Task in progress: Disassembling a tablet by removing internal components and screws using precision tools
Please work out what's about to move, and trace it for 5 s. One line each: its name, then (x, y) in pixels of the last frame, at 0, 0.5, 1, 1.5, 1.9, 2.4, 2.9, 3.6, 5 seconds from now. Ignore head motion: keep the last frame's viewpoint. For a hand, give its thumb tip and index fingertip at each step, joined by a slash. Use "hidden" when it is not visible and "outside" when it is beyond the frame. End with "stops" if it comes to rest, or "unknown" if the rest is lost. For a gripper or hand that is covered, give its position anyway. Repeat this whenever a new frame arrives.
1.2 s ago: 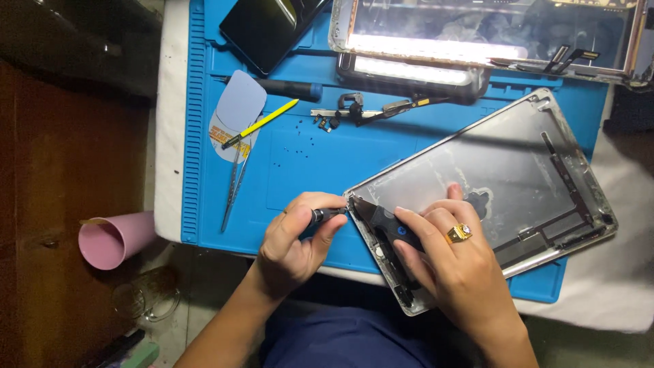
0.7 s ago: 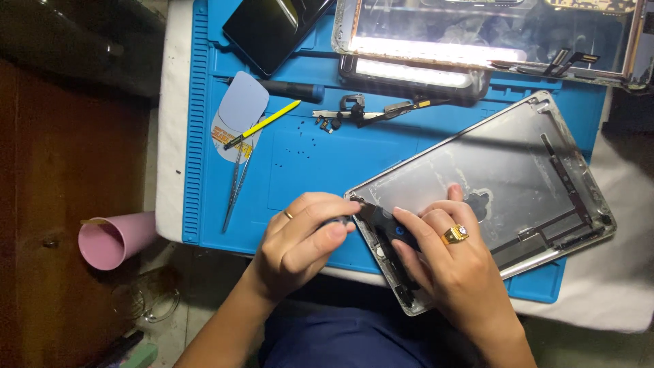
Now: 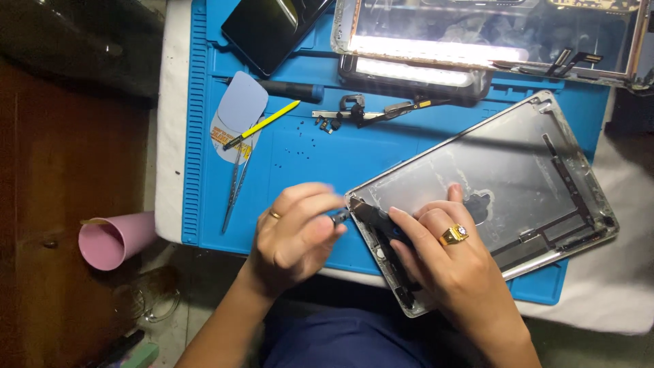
black precision screwdriver with silver cap: (337, 218) (335, 217) (338, 215) (332, 216) (323, 213) (268, 197) (221, 167) (276, 212) (325, 235)
black iFixit pry knife: (386, 226) (385, 226) (384, 224) (386, 225) (386, 224) (410, 218) (417, 213) (423, 208) (451, 199)
left hand: (343, 226)/(329, 224) (341, 228)/(324, 221) (344, 226)/(328, 220) (348, 228)/(323, 214) (341, 220)/(319, 210) (298, 201)/(230, 172) (247, 166)/(226, 156) (297, 217)/(263, 198) (350, 249)/(309, 217)
right hand: (395, 238)/(393, 212) (395, 238)/(391, 212) (393, 237)/(390, 210) (393, 238)/(389, 211) (394, 237)/(392, 210) (418, 237)/(417, 203) (424, 232)/(426, 200) (428, 227)/(432, 195) (457, 215)/(455, 186)

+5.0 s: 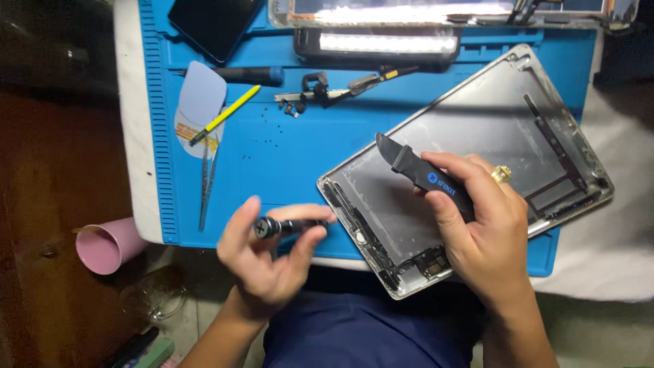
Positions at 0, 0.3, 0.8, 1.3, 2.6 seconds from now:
black precision screwdriver with silver cap: (288, 226) (319, 247) (343, 262) (342, 249) (341, 254)
black iFixit pry knife: (425, 175) (427, 177) (426, 176) (426, 175) (431, 187)
left hand: (320, 237)/(266, 209) (340, 256)/(298, 240) (346, 274)/(347, 264) (351, 260)/(331, 265) (347, 265)/(339, 262)
right hand: (430, 192)/(429, 160) (430, 193)/(430, 161) (429, 193)/(429, 160) (428, 192)/(430, 161) (424, 286)/(418, 256)

